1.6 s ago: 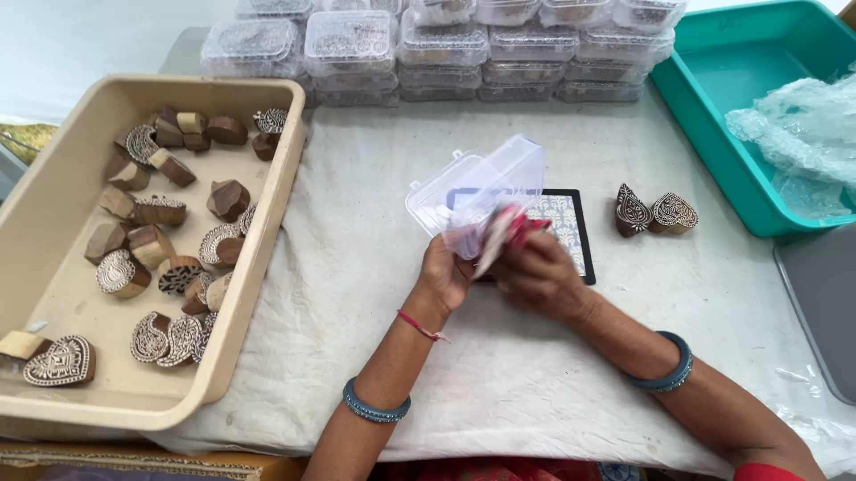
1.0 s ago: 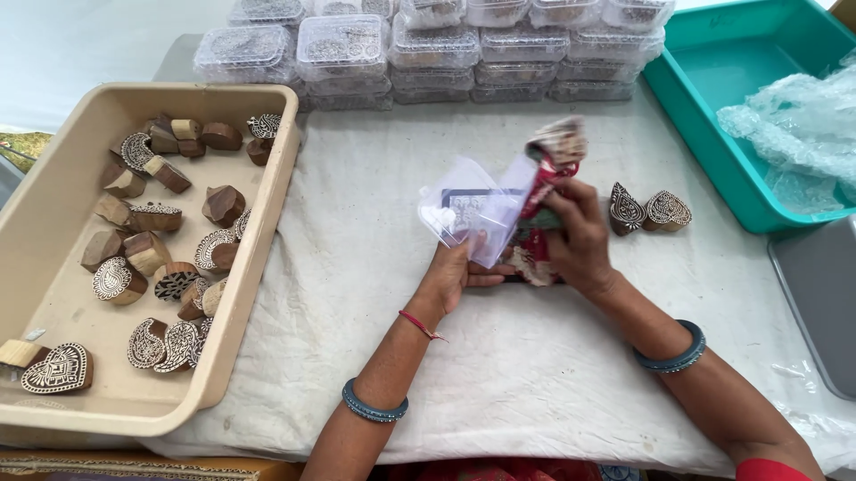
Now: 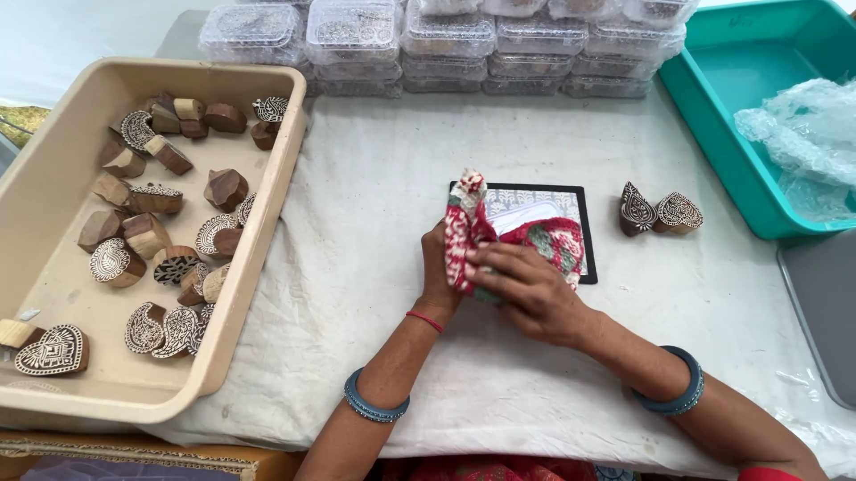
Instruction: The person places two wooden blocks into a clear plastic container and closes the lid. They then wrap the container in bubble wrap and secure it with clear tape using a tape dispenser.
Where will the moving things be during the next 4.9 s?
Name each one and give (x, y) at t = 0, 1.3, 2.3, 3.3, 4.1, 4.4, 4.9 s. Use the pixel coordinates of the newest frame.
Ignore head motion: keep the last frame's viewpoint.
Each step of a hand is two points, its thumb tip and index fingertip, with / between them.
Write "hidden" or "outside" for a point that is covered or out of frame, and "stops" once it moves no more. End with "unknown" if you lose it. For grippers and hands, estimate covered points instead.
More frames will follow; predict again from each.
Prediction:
clear plastic container with hinged lid: (519, 222) (520, 264) (503, 204) (530, 227) (529, 215) (525, 205) (525, 205)
red floral cloth: (508, 240) (535, 221) (485, 222) (726, 335) stops
left hand: (481, 233)/(481, 232) (502, 242)/(488, 197) (465, 221)/(458, 197) (488, 208)/(467, 181) (521, 254)/(496, 202) (523, 263)/(493, 196) (524, 261)/(490, 194)
right hand: (504, 287)/(466, 270) (559, 225)/(537, 208) (479, 276)/(454, 254) (574, 191)/(575, 193) (555, 177)/(566, 166) (636, 172)/(637, 149) (654, 245)/(662, 198)

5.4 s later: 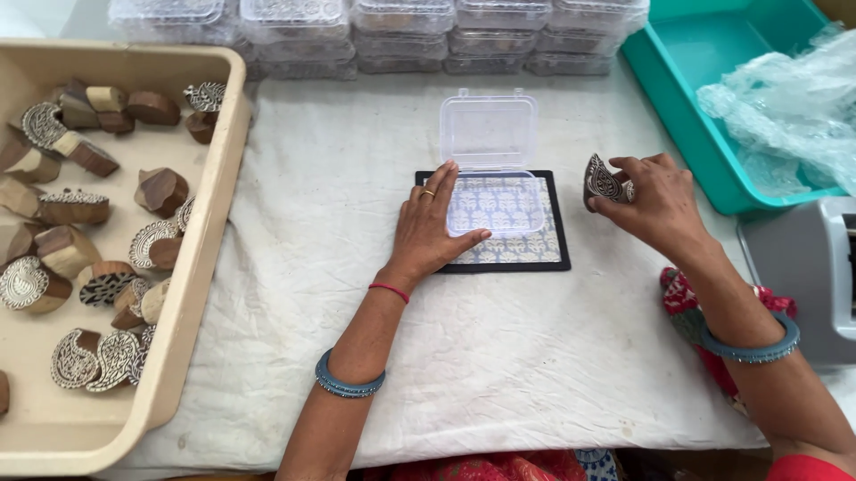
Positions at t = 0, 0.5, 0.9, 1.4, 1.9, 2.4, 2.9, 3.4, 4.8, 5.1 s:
pointed teardrop carved wooden block: (603, 183) (470, 200) stops
rounded leaf carved wooden block: (646, 194) (646, 194) (646, 194) (646, 194) (647, 193) (639, 193) (590, 180) (502, 200) stops
left hand: (491, 242)/(453, 168) (484, 245)/(452, 159) (478, 245)/(453, 158) (490, 247)/(454, 161) (490, 249)/(455, 159) (492, 250)/(457, 161) (490, 246)/(454, 161) (486, 248)/(455, 164) (438, 189)/(461, 181) (477, 233)/(464, 187)
right hand: (593, 209)/(612, 168) (473, 227)/(482, 196) (471, 225)/(483, 199) (509, 214)/(522, 188) (636, 223)/(654, 183) (639, 212)/(643, 172) (594, 201)/(605, 167) (517, 218)/(518, 195) (518, 226)/(516, 210) (510, 239)/(506, 218)

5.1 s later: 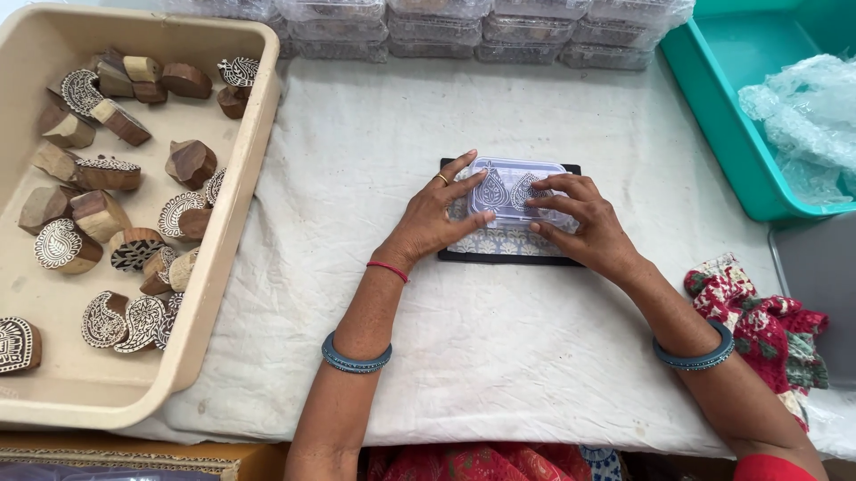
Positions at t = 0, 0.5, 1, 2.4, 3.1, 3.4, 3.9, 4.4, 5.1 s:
left hand: (498, 224)/(487, 178) (489, 212)/(485, 179) (492, 236)/(482, 181) (474, 226)/(482, 179) (491, 232)/(482, 182) (488, 231)/(481, 186) (482, 246)/(492, 183) (464, 223)/(464, 158) (486, 233)/(483, 185)
right hand: (530, 232)/(528, 211) (532, 230)/(527, 211) (531, 231)/(526, 212) (501, 224)/(500, 187) (499, 228)/(494, 192) (499, 227)/(493, 195) (501, 225)/(497, 191) (563, 171)/(565, 154) (540, 204)/(550, 168)

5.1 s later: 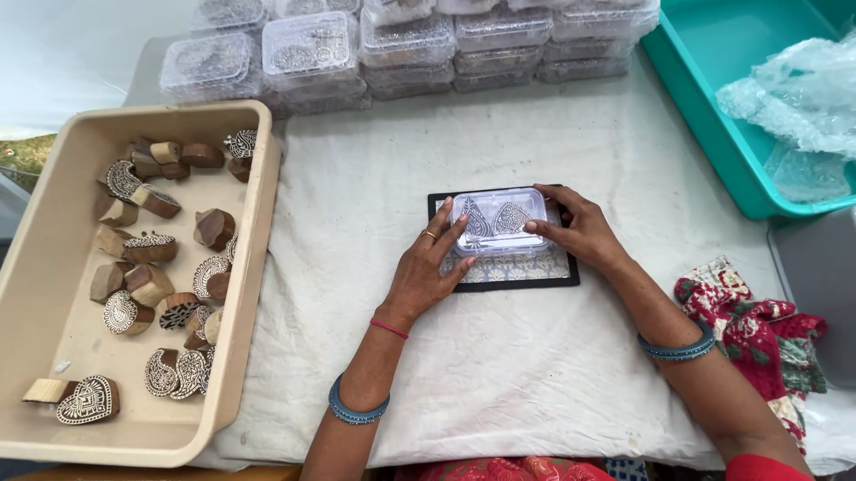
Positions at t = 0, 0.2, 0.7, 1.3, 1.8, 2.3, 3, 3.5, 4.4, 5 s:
bubble wrap sheet: (786, 102) (786, 102) (786, 102) (786, 102) (786, 102) (786, 102) (786, 102) (786, 102) outside (746, 169)
bundle of bubble wrap pieces: (816, 123) (816, 123) (816, 123) (816, 123) (816, 123) (816, 123) (816, 123) (816, 123) outside outside
left hand: (476, 261)/(467, 217) (473, 261)/(468, 217) (474, 261)/(467, 218) (473, 264)/(467, 219) (473, 265)/(466, 220) (475, 262)/(465, 219) (484, 274)/(478, 229) (476, 269)/(475, 227) (605, 229)/(582, 177) (677, 172)/(697, 153)
right hand: (526, 228)/(536, 189) (527, 229)/(538, 189) (530, 261)/(527, 198) (528, 268)/(527, 199) (527, 266)/(528, 202) (537, 275)/(531, 196) (531, 276)/(527, 214) (705, 187)/(717, 136) (840, 120)/(829, 96) (783, 118)/(803, 51)

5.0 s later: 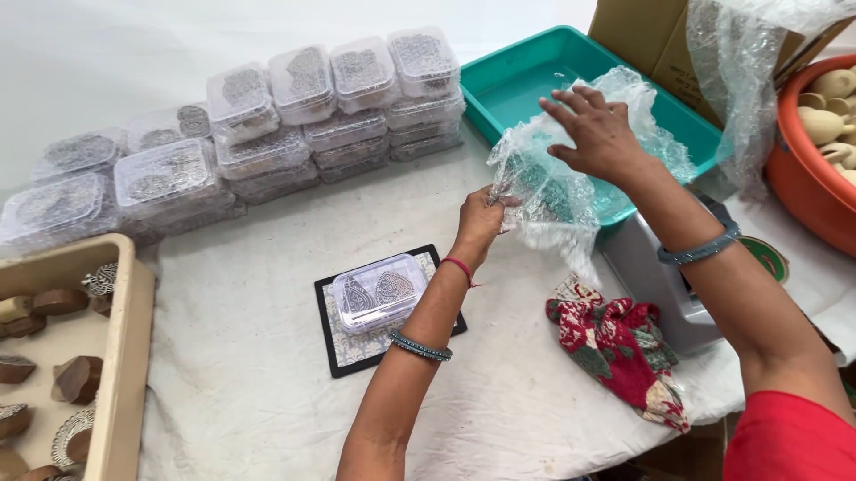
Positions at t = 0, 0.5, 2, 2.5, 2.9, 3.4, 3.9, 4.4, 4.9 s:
bubble wrap sheet: (548, 187) (410, 261) (318, 241) (332, 266) (335, 272) (335, 273) (349, 271) (341, 265) (348, 278)
bundle of bubble wrap pieces: (626, 120) (609, 125) (469, 185) stops
left hand: (504, 200)/(513, 183) (335, 264)/(350, 236) (309, 325)/(255, 281) (242, 317)/(255, 304) (232, 327)/(251, 314) (299, 334)/(284, 315) (321, 345)/(325, 296) (237, 325)/(249, 311) (219, 332)/(230, 309)
right hand: (552, 147)/(543, 102) (624, 136)/(626, 115) (312, 356)/(279, 297) (347, 334)/(317, 311) (358, 324)/(349, 315) (356, 314)/(344, 305) (356, 320)/(342, 296) (413, 235)/(409, 228) (394, 338)/(367, 302)

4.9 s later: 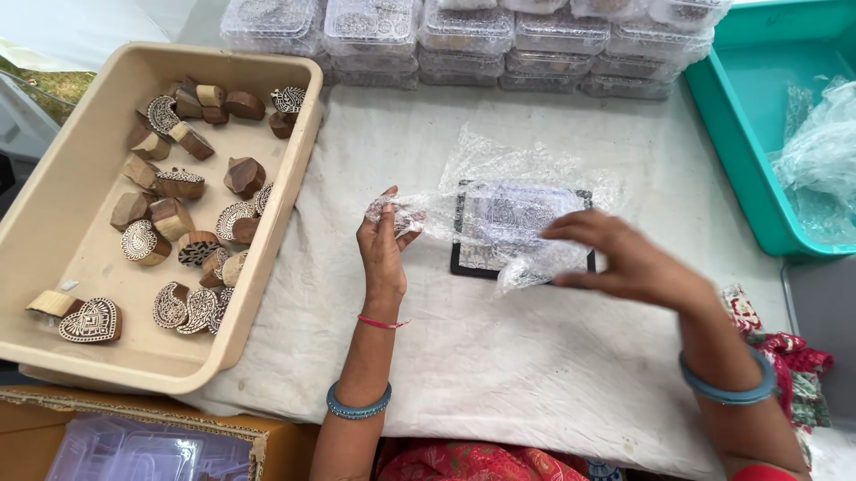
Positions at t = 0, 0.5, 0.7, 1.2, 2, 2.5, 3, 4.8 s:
bubble wrap sheet: (502, 207) (489, 198) (504, 200) (495, 205) (502, 213) (511, 167) (553, 143) (621, 70)
left hand: (387, 205)/(398, 188) (361, 206)/(366, 194) (381, 214)/(346, 171) (507, 243)/(521, 227) (541, 236)/(539, 188) (460, 138)/(463, 141) (365, 110)/(358, 95) (399, 36)/(402, 17)
right hand: (555, 284)/(539, 238) (596, 235)/(605, 227) (607, 222)/(609, 210) (555, 287)/(555, 251) (578, 212)/(586, 206) (554, 234)/(557, 182) (749, 51)/(751, 56) (801, 120)/(811, 110)

